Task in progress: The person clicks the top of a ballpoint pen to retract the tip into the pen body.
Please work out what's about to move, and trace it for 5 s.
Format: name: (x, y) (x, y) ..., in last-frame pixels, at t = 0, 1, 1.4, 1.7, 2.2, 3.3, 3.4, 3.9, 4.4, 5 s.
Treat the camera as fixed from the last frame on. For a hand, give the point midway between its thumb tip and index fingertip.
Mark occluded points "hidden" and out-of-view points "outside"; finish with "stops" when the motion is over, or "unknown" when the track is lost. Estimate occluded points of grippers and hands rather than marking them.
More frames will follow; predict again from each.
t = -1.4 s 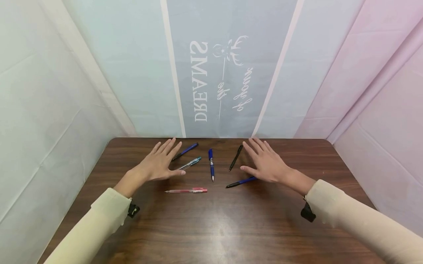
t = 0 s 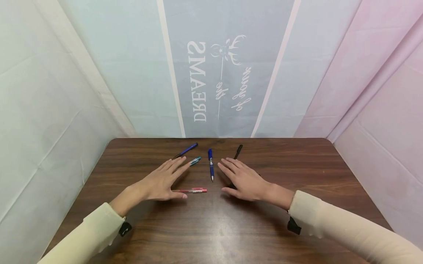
red translucent pen: (187, 191) (187, 191) (187, 191) (187, 191) (187, 191) (187, 190) (188, 189) (191, 182) (195, 178) (196, 176)
left hand: (190, 181) (184, 188) (181, 190) (180, 191) (180, 192) (180, 193) (180, 193) (184, 191) (189, 190) (194, 188)
right hand: (223, 178) (206, 187) (203, 188) (201, 190) (200, 191) (200, 190) (200, 189) (201, 179) (202, 173) (202, 163)

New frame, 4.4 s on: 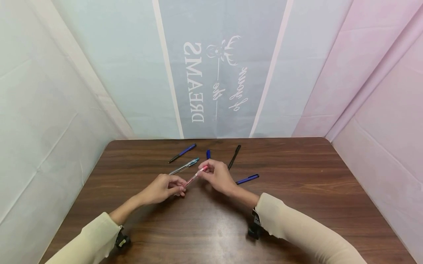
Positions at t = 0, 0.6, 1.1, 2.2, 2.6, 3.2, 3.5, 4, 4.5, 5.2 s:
red translucent pen: (193, 178) (194, 176) (197, 177) (197, 179) (197, 179) (196, 180) (195, 181) (191, 183) (185, 186) (177, 190)
left hand: (187, 190) (192, 188) (199, 187) (201, 188) (201, 189) (199, 190) (197, 192) (194, 194) (187, 196) (180, 200)
right hand: (200, 173) (200, 163) (201, 158) (197, 163) (197, 163) (196, 164) (195, 166) (192, 168) (187, 171) (181, 176)

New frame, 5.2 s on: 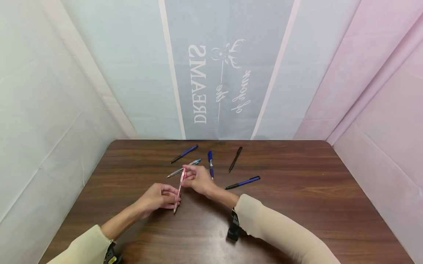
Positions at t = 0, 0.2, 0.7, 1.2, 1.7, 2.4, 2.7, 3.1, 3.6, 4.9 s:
left hand: (182, 200) (180, 200) (177, 202) (175, 203) (174, 203) (176, 201) (175, 192) (174, 181) (176, 173) (178, 172)
right hand: (183, 177) (182, 177) (180, 179) (179, 182) (178, 184) (184, 183) (189, 177) (192, 171) (194, 165) (194, 164)

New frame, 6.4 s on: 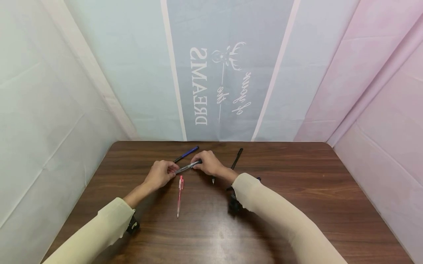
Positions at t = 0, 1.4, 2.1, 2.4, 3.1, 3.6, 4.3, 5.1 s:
clear pen with teal top: (186, 168) (190, 156) (194, 161) (195, 163) (197, 172) stops
left hand: (178, 173) (186, 168) (194, 172) (196, 175) (199, 181) stops
right hand: (194, 167) (196, 149) (198, 146) (198, 148) (199, 155) stops

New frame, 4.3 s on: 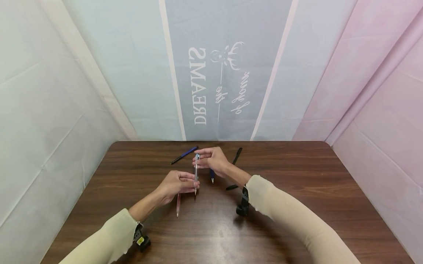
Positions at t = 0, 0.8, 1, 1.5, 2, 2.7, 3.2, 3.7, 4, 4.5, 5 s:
clear pen with teal top: (196, 173) (195, 172) (195, 173) (194, 178) (193, 185) (193, 189) (194, 192) stops
left hand: (198, 182) (197, 183) (197, 184) (197, 189) (196, 196) (195, 201) (196, 203) (196, 204) (196, 204) (196, 196) (191, 182)
right hand: (198, 157) (197, 156) (196, 158) (195, 162) (194, 170) (195, 175) (195, 179) (196, 181) (196, 181) (196, 173) (196, 165)

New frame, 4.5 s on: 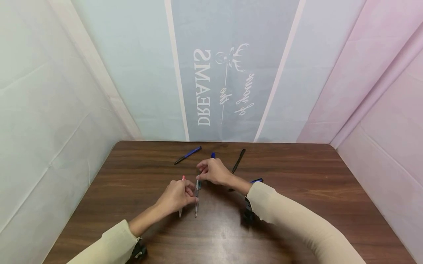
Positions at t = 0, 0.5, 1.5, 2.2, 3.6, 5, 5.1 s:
left hand: (199, 197) (195, 183) (186, 163) stops
right hand: (199, 174) (199, 166) (198, 157) (199, 152) (197, 153) (199, 156) (199, 155)

